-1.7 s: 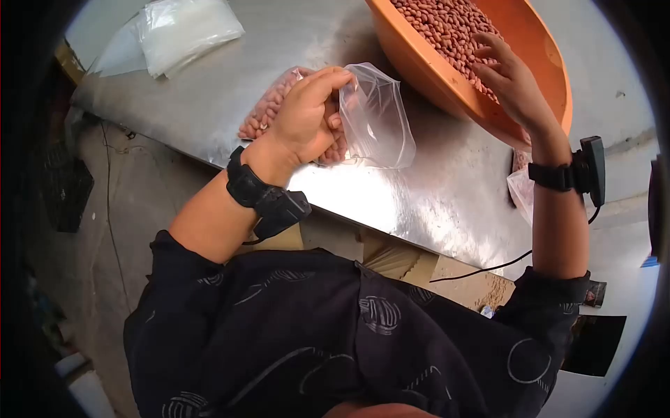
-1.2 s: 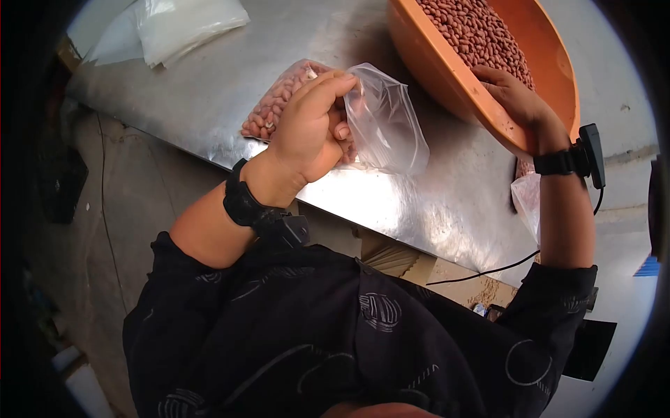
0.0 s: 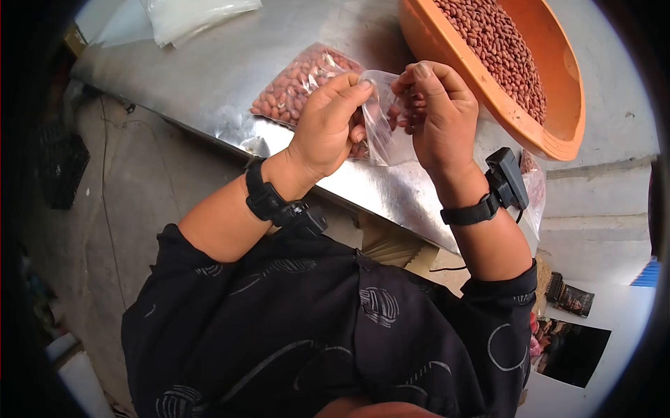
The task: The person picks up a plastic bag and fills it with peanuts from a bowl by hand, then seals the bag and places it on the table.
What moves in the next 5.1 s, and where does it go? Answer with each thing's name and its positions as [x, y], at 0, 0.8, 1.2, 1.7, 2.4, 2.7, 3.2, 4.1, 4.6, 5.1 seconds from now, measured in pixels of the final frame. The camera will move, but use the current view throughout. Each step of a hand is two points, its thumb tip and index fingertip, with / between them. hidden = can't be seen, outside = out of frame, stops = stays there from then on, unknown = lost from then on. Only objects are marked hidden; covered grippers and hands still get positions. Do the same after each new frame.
right hand: [420, 69]/[407, 68] [536, 54]/[527, 37] [496, 91]/[493, 95] [519, 68]/[518, 71] [422, 67]/[404, 80] [539, 67]/[507, 52] [501, 88]/[494, 89] [456, 58]/[435, 56] [408, 91]/[397, 86] [529, 53]/[519, 41]

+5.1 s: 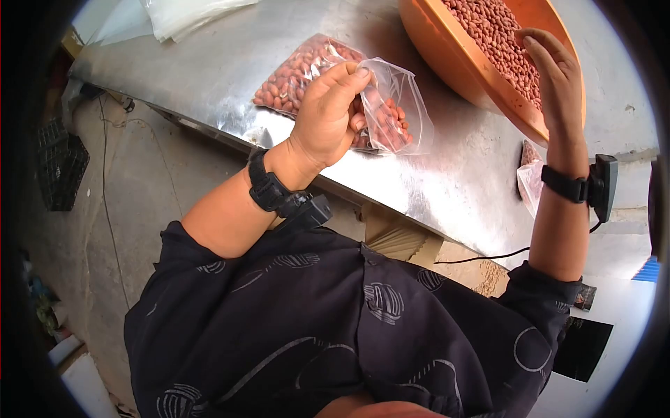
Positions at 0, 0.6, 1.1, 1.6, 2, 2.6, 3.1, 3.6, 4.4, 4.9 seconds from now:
clear zip bag, part full of peanuts: [394, 110] [393, 110] [392, 109] [378, 110] [376, 108] [396, 118] [420, 103] [468, 138] [464, 124] [459, 130]
left hand: [361, 70]/[372, 81] [361, 73]/[368, 86] [361, 72]/[368, 85] [357, 69]/[365, 79] [355, 69]/[366, 80] [395, 64]/[400, 77] [487, 12]/[475, 2] [427, 40]/[435, 26] [428, 22]/[430, 17] [415, 7]/[416, 6]
right hand: [529, 40]/[519, 29] [498, 82]/[493, 86] [538, 48]/[529, 46] [387, 77]/[382, 79] [394, 97]/[388, 83] [435, 79]/[428, 75] [514, 57]/[505, 39] [557, 96]/[554, 76] [533, 126]/[528, 109] [546, 131]/[541, 120]

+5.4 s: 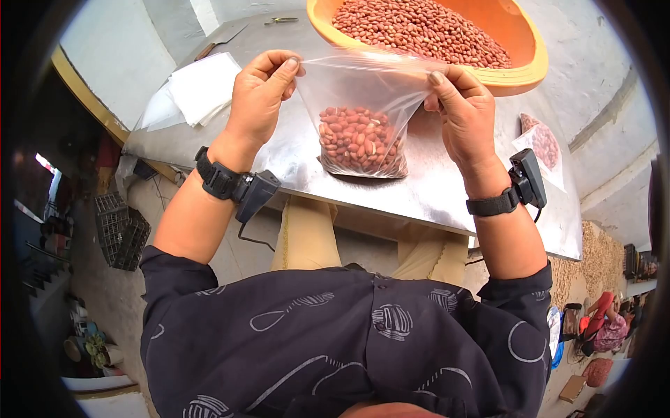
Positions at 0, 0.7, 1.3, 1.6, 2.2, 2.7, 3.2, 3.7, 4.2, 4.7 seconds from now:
clear zip bag, part full of peanuts: [362, 115] [361, 118] [357, 116] [357, 118] [445, 136] [433, 143] [435, 154] [436, 147] [440, 145] [413, 139]
left hand: [293, 63]/[299, 59] [299, 76]/[304, 69] [305, 79]/[311, 72] [311, 79]/[316, 76] [405, 88]/[410, 79] [413, 98]/[422, 82] [417, 104]/[412, 104] [409, 98]/[402, 98] [403, 95]/[396, 95] [365, 87]/[364, 84]
right hand: [432, 75]/[426, 71] [431, 86]/[425, 84] [431, 87]/[425, 83] [433, 90]/[428, 85] [511, 102]/[507, 93] [444, 94]/[447, 80] [439, 102]/[439, 98] [473, 103]/[474, 100] [505, 111]/[507, 106] [503, 115]/[506, 110]

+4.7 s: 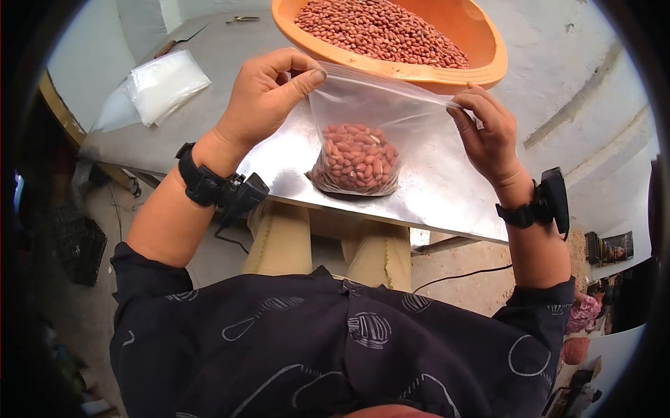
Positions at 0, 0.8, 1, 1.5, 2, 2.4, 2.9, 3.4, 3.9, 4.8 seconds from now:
clear zip bag, part full of peanuts: [364, 132] [374, 139] [387, 142] [392, 143] [397, 142] [388, 144] [385, 144] [381, 143] [379, 142] [376, 139]
left hand: [320, 81]/[318, 79] [382, 90]/[403, 54] [395, 103]/[396, 86] [403, 98]/[402, 88] [402, 98]/[402, 85] [395, 97]/[392, 86] [396, 97]/[397, 86] [387, 93]/[383, 82] [378, 88]/[372, 79] [351, 86]/[343, 79]
right hand: [455, 108]/[458, 103] [450, 120]/[447, 114] [454, 125]/[451, 119] [453, 128]/[451, 121] [442, 112]/[445, 101] [429, 117]/[435, 112] [416, 110]/[422, 98] [426, 108]/[422, 102] [453, 118]/[449, 114] [436, 117]/[432, 119]

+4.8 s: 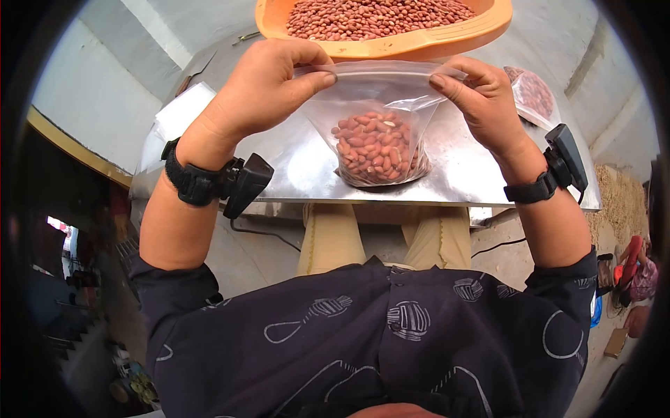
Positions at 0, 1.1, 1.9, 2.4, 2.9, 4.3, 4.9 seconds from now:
clear zip bag, part full of peanuts: [375, 123] [360, 131] [359, 124] [376, 124] [566, 132] [515, 71] [518, 78]
sealed clear bag of peanuts: [414, 166] [414, 166] [414, 166] [357, 173] [537, 154] [490, 76] [484, 73]
left hand: [329, 79]/[322, 73] [314, 91]/[316, 87] [323, 115]/[320, 80] [377, 187]/[346, 118] [380, 253]/[397, 227] [344, 228]/[349, 215] [344, 225]/[343, 220]
right hand: [435, 81]/[433, 85] [350, 83]/[357, 74] [446, 149]/[442, 114] [388, 197]/[396, 117] [566, 166]/[552, 143] [515, 114]/[506, 75] [536, 82]/[520, 54]

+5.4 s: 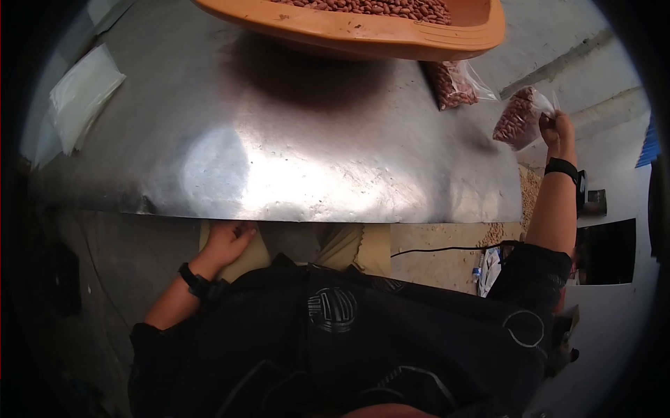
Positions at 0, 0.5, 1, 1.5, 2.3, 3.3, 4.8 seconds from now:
clear zip bag, part full of peanuts: [520, 117] [500, 99] [473, 83] [464, 82] [479, 87] stops
empty clear plastic bag: [86, 95] [86, 95] [86, 95] [86, 95] [86, 95] [87, 84] [79, 75]
left hand: [251, 232]/[249, 225] [250, 233]/[249, 222] [252, 232]/[250, 221] [249, 233]/[248, 225] [99, 176]/[99, 163] [91, 107]/[90, 105] [60, 76]/[58, 76]
right hand: [552, 109]/[548, 103] [535, 82]/[531, 79] [476, 101]/[466, 72] [474, 97]/[473, 80] [401, 196]/[387, 179] [395, 185]/[385, 170] unknown

